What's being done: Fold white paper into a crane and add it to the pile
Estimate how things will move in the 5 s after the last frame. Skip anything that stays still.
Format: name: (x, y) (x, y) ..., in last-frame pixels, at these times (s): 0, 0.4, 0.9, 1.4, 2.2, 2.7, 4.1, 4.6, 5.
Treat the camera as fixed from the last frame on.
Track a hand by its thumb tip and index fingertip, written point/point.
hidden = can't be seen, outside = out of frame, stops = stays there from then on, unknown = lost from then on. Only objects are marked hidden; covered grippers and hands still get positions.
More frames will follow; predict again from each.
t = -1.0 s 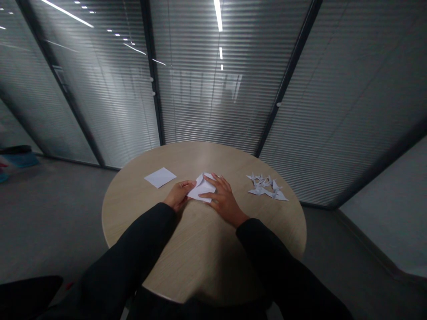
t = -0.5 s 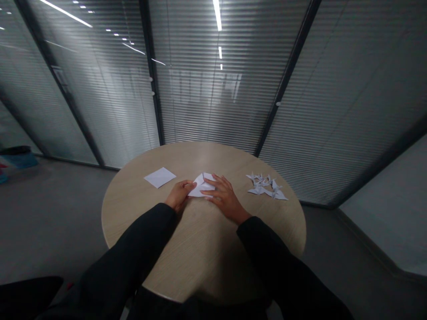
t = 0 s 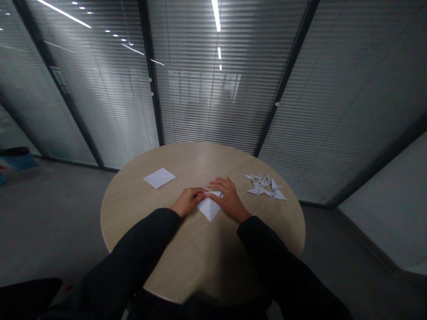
partly folded white paper: (209, 204) (209, 206) (209, 203) (206, 187) (206, 184) (209, 187) (210, 199) (210, 200) (210, 203)
left hand: (208, 194)/(209, 197) (208, 194)/(209, 198) (206, 191)/(204, 198) (200, 187)/(201, 188) (201, 188)/(201, 186) (203, 191)/(205, 188) (210, 192)/(206, 188) (207, 185)/(206, 186) (204, 182)/(205, 184)
right hand: (207, 193)/(208, 186) (208, 193)/(209, 195) (214, 189)/(210, 186) (209, 199)/(201, 193) (212, 194)/(210, 189) (213, 191)/(213, 191) (205, 199)/(209, 193) (205, 199)/(207, 200) (204, 199)/(207, 201)

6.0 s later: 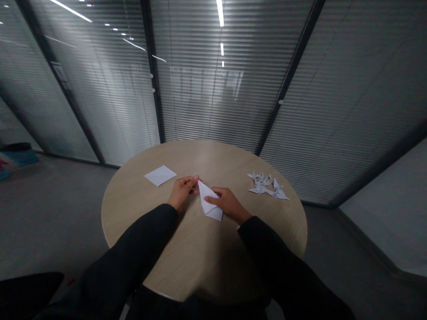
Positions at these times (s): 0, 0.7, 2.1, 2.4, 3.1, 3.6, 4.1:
partly folded white paper: (210, 201) (210, 202) (210, 199) (210, 199) (208, 199) (208, 213) (207, 212)
left hand: (202, 176)/(202, 183) (205, 181)/(202, 185) (210, 187)/(206, 189) (209, 187)/(205, 188) (211, 188)/(206, 189) (217, 201)/(211, 201) (217, 198)/(210, 201)
right hand: (205, 199)/(207, 200) (204, 198)/(205, 200) (206, 195)/(205, 197) (210, 190)/(210, 197) (211, 188)/(210, 196) (210, 187)/(211, 191) (209, 187)/(210, 191)

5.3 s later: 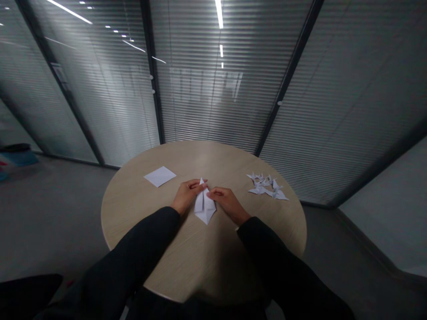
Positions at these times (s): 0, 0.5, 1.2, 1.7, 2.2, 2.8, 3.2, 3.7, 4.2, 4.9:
partly folded white paper: (204, 203) (204, 201) (204, 197) (214, 200) (203, 188) (202, 182) (201, 176) (202, 177) (203, 179) (206, 182)
left hand: (208, 185)/(208, 185) (204, 181)/(204, 184) (196, 176)/(195, 177) (209, 194)/(208, 187) (200, 185)/(199, 185) (197, 181)/(196, 179) (196, 180)/(197, 177) (198, 180)/(201, 176) (201, 182)/(202, 178) (204, 181)/(208, 180)
right hand: (207, 194)/(208, 198) (206, 195)/(204, 196) (209, 191)/(208, 187) (214, 190)/(213, 178) (205, 197)/(203, 182) (214, 191)/(207, 192) (205, 199)/(199, 195) (205, 197)/(200, 197) (207, 192)/(205, 193) (211, 189)/(213, 191)

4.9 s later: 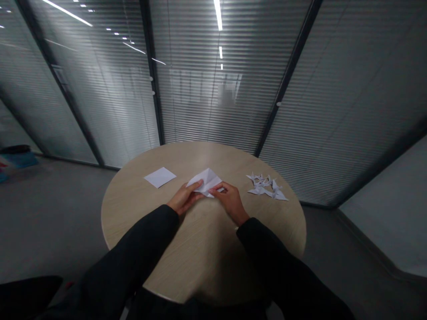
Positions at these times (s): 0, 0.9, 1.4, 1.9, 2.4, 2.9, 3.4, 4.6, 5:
partly folded white paper: (206, 182) (212, 179) (212, 178) (212, 180) (215, 179) (216, 178) stops
left hand: (204, 181)/(207, 180) (202, 188)/(199, 186) (205, 186)/(194, 175) (206, 185)/(195, 174) (203, 183)/(199, 179) (202, 182)/(198, 179) (199, 181)/(192, 175) (204, 184)/(207, 185) (202, 182)/(201, 182)
right hand: (210, 189)/(212, 191) (215, 186)/(219, 187) (215, 185)/(221, 181) (215, 186)/(223, 173) (218, 184)/(223, 176) (219, 184)/(226, 175) (220, 183)/(227, 174) stops

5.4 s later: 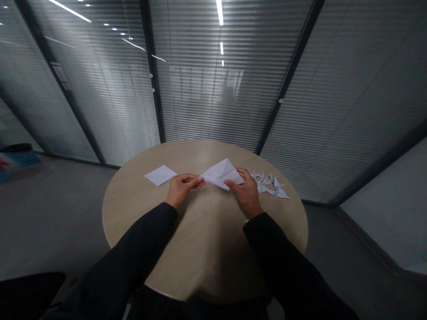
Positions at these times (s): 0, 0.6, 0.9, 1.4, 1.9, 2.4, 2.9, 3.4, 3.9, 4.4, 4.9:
partly folded white paper: (222, 174) (220, 174) (217, 176) (216, 176) (216, 190) (209, 190) (199, 194) (198, 192) (201, 203) stops
left hand: (204, 178)/(202, 179) (207, 181)/(205, 179) (209, 182)/(207, 183) (209, 180)/(206, 182) (211, 186)/(206, 188) (202, 175)/(201, 180) (195, 173)/(198, 180) (200, 176)/(199, 177) (211, 188)/(205, 173) (214, 195)/(210, 174) (213, 195)/(209, 173)
right hand: (225, 180)/(232, 170) (223, 180)/(231, 170) (220, 182)/(228, 171) (219, 182)/(228, 172) (217, 184)/(218, 178) (215, 184)/(212, 176) (208, 195)/(197, 185) (204, 198)/(196, 189) (216, 181)/(211, 181) (213, 185)/(213, 186) (214, 184)/(211, 186)

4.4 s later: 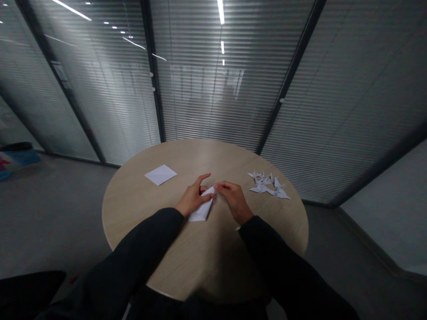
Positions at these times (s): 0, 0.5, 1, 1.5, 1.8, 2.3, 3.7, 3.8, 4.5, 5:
partly folded white paper: (202, 205) (202, 206) (202, 206) (209, 205) (207, 198) (209, 197) (208, 204) (209, 205) (205, 202) (204, 198)
left hand: (215, 196)/(211, 174) (214, 196)/(209, 174) (214, 194)/(210, 174) (215, 190)/(212, 193) (211, 184)/(206, 189) (212, 186)/(209, 191) (215, 194)/(211, 198) (216, 195)/(212, 198) (215, 188)/(211, 194) (209, 184)/(208, 187)

